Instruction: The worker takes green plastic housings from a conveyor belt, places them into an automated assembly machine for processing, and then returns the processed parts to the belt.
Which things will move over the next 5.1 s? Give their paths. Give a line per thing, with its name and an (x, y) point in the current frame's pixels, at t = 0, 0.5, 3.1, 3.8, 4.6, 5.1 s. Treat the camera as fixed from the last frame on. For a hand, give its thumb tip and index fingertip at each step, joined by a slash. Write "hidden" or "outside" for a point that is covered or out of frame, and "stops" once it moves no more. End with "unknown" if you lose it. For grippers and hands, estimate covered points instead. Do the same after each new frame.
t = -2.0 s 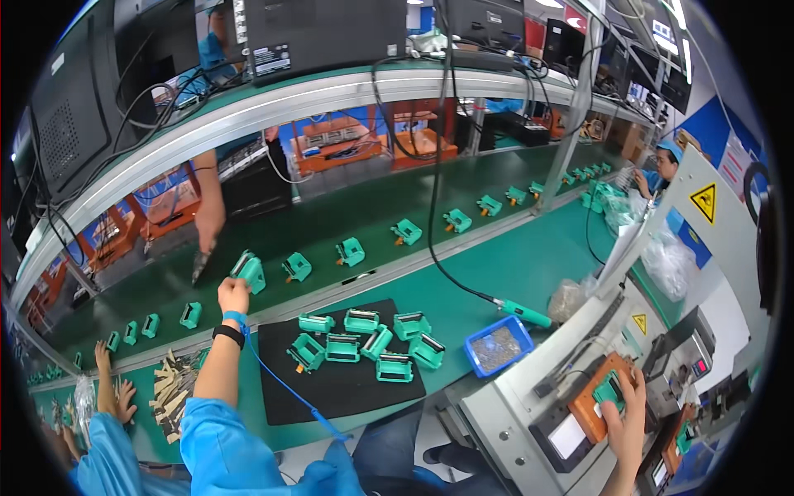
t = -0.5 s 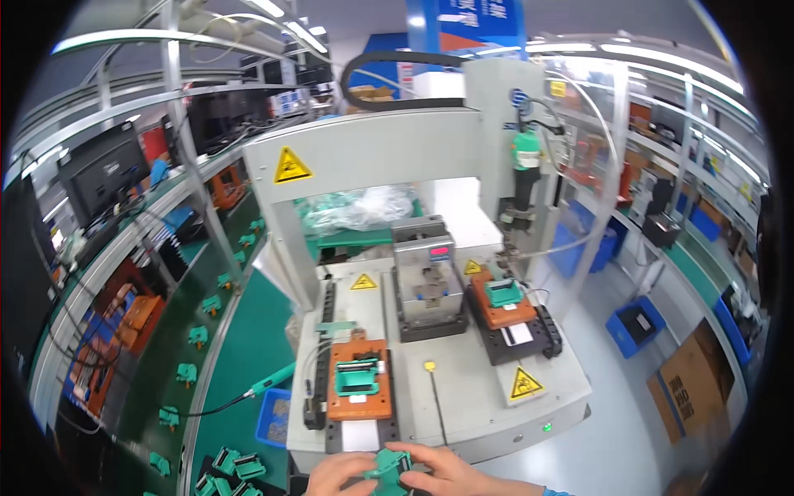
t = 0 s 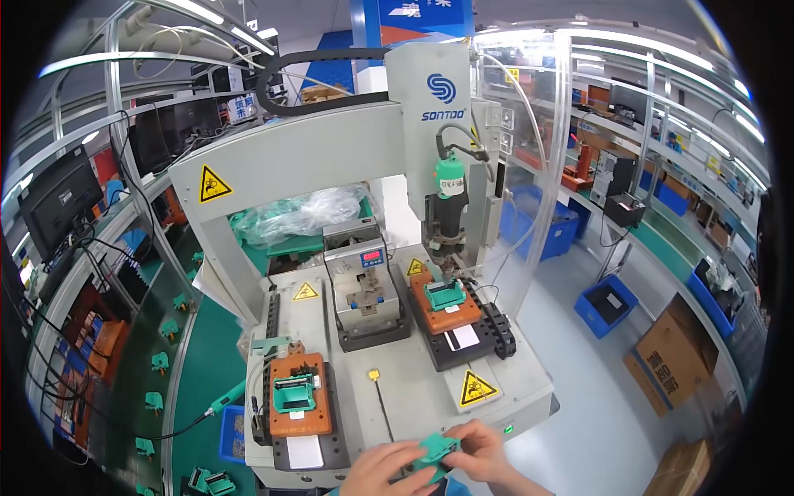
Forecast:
green plastic housing: (444, 295) (444, 295) outside hidden hidden hidden
green plastic housing: (435, 454) (524, 412) hidden (439, 299) stops
green plastic housing: (144, 489) (144, 489) (144, 489) (162, 467) outside (398, 438)
left hand: (430, 488)/(429, 470) (459, 447)/(443, 408) outside (179, 474)/(176, 479) outside (312, 444)/(280, 411)
right hand: (446, 458)/(452, 439) (535, 403)/(538, 393) unknown

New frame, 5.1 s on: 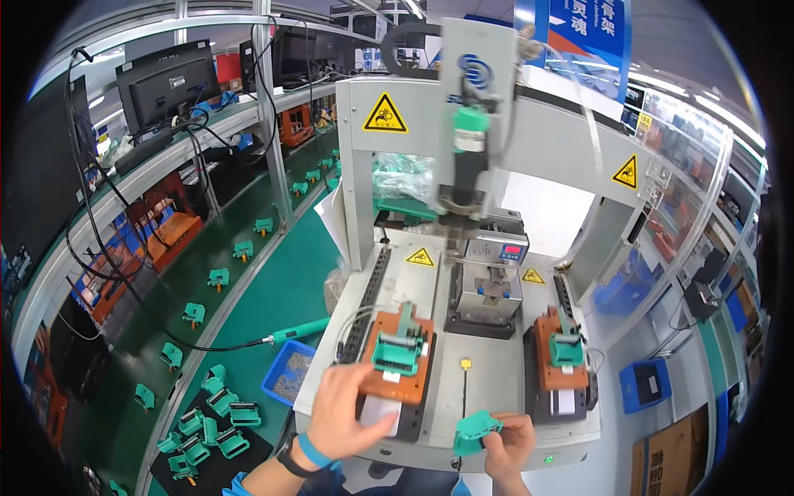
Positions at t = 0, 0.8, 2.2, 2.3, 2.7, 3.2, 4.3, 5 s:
green plastic housing: (397, 353) (330, 395) (109, 491) stops
green plastic housing: (566, 351) (566, 351) (566, 351) (566, 351) (566, 351) (566, 351) (566, 351) (483, 477)
green plastic housing: (475, 433) (402, 343) (410, 292) stops
green plastic housing: (144, 397) (144, 397) (122, 408) (119, 410) (331, 489) (451, 467) (589, 455) (568, 375)
left hand: (392, 414)/(378, 373) (308, 390)/(300, 396) (127, 410)/(134, 415) (124, 420)/(132, 413) outside/(314, 487) (431, 493)/(445, 483) (547, 408)/(540, 386) (433, 468)/(420, 469)
right hand: (488, 432)/(498, 422) (410, 331)/(412, 322) (420, 381)/(430, 353) (414, 389)/(424, 361) (353, 490)/(338, 437) (455, 466)/(465, 451) (600, 448)/(603, 438) (572, 365)/(569, 354)

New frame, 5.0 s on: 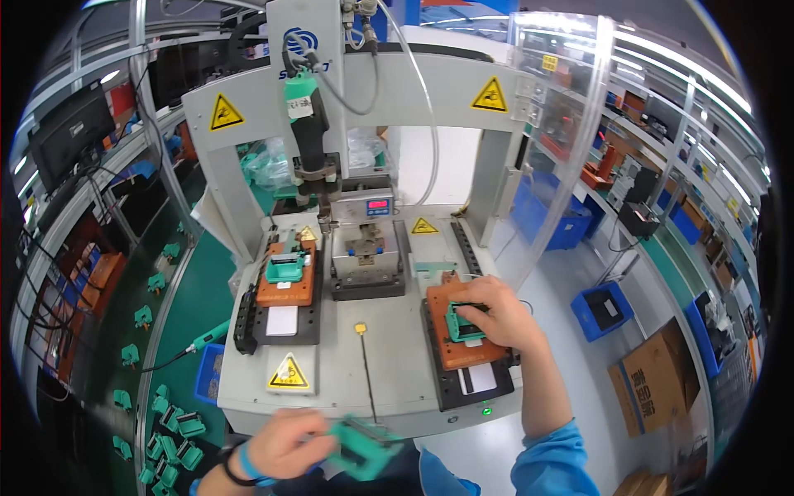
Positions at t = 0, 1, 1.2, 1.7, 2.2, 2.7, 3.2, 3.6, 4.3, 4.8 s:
green plastic housing: (285, 267) (285, 267) (285, 267) (285, 267) (285, 267) (285, 267) (285, 267) (285, 267) (265, 355) (99, 449)
green plastic housing: (465, 321) hidden hidden (440, 260) stops
green plastic housing: (122, 446) (122, 446) (111, 466) (129, 464) (290, 448) (336, 420) (375, 392) (371, 393) (322, 357) (288, 334)
left hand: (330, 443)/(320, 445) (129, 471)/(128, 476) (136, 464)/(133, 469) (180, 490)/(154, 463) (302, 470)/(295, 451) (331, 448)/(335, 425) (294, 408)/(272, 377) (272, 388)/(246, 356) (241, 363)/(240, 368) (111, 465)/(118, 473)

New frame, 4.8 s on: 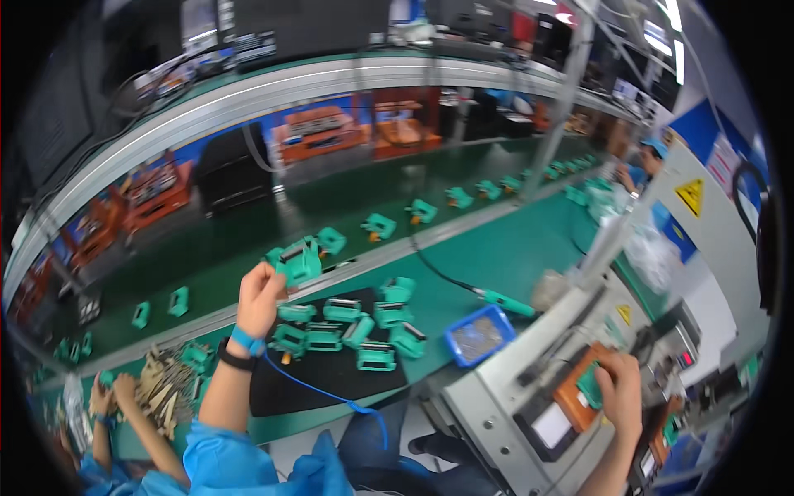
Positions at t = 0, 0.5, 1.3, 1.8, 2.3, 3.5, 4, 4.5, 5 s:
green plastic housing: (298, 262) (216, 287) (173, 305) stops
green plastic housing: (671, 430) (671, 430) (671, 430) (671, 430) (671, 430) (648, 474) (641, 448) (233, 262) (215, 303)
green plastic housing: (592, 384) (624, 336) stops
green plastic housing: (330, 241) (330, 241) (378, 356) (527, 489) outside hidden (639, 476) stops
green plastic housing: (380, 226) (380, 226) (380, 226) (380, 226) (380, 226) (380, 226) (380, 226) (380, 226) (263, 263)
left hand: (281, 276)/(278, 288) (247, 281)/(239, 285) (365, 403)/(359, 342) outside/(540, 489) outside (634, 474)/(626, 471) (480, 384)/(465, 391) (224, 269)/(226, 277) (271, 277)/(257, 268)
right hand: (601, 379)/(605, 363) (595, 402)/(626, 372) (551, 462)/(584, 435) outside/(541, 476) outside unknown

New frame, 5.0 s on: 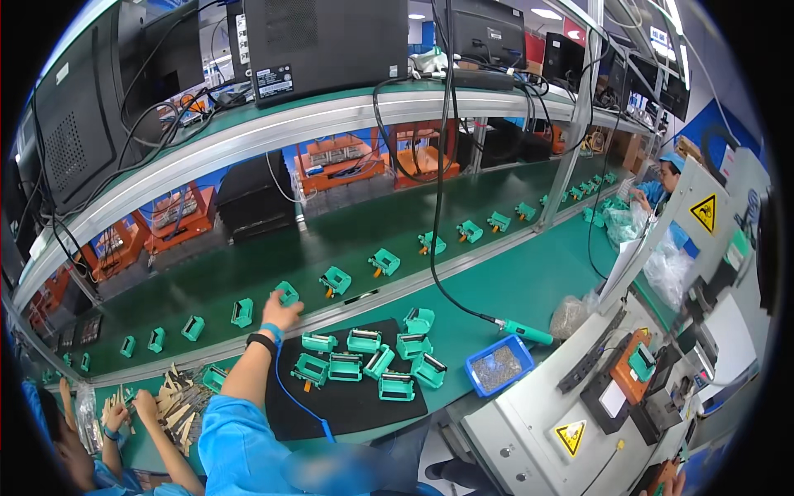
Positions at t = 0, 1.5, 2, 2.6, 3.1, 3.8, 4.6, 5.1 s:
green plastic housing: (641, 362) (641, 362) (641, 362) (641, 362) (604, 421) (258, 291) (232, 338) (232, 338)
green plastic housing: (287, 294) outside (589, 490) (590, 491) (648, 436) (610, 407) stops
green plastic housing: (336, 280) (336, 280) (336, 280) (336, 280) (336, 280) (336, 280) (292, 289) outside
left hand: (293, 305)/(279, 296) outside (560, 477)/(581, 449) (585, 432)/(589, 399) (586, 405)/(574, 405) (250, 301)/(251, 311) (288, 290)/(290, 302) outside
right hand: (642, 486)/(665, 471) outside/(567, 480) (588, 491)/(603, 480) (595, 492)/(605, 484) (648, 434)/(662, 420) (610, 407)/(620, 384) (624, 442)/(647, 422) outside/(554, 470)

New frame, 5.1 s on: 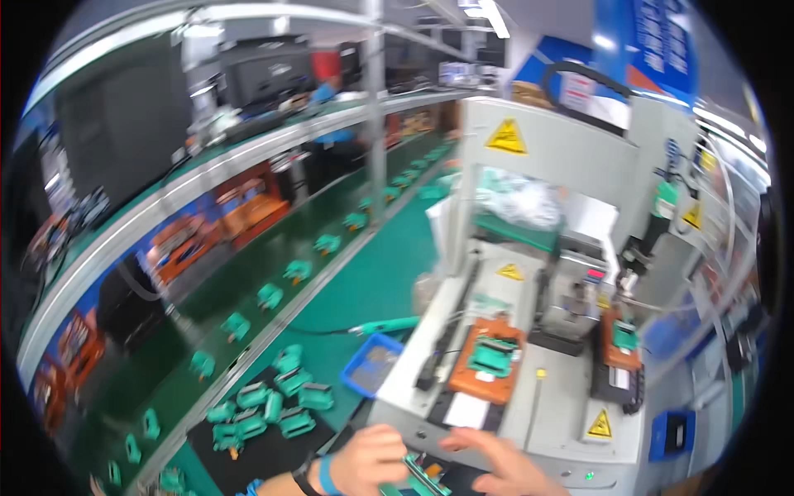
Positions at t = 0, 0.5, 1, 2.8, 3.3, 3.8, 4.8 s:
green plastic housing: (624, 337) (624, 337) (624, 337) (158, 369) (144, 425) stops
green plastic housing: (416, 479) (526, 451) (585, 459) (631, 387) hidden hidden (627, 381)
green plastic housing: (202, 363) (202, 363) (202, 363) (202, 363) (202, 363) (207, 362) (497, 458)
left hand: outside/(393, 483) (500, 490)/(522, 464) (561, 472)/(582, 438) (157, 379)/(164, 387) (176, 405)/(166, 404) (201, 375)/(205, 377) (484, 476)/(497, 460)
right hand: (472, 489)/(454, 435) (521, 463)/(519, 449) (594, 460)/(603, 446) (636, 388)/(646, 367) unknown

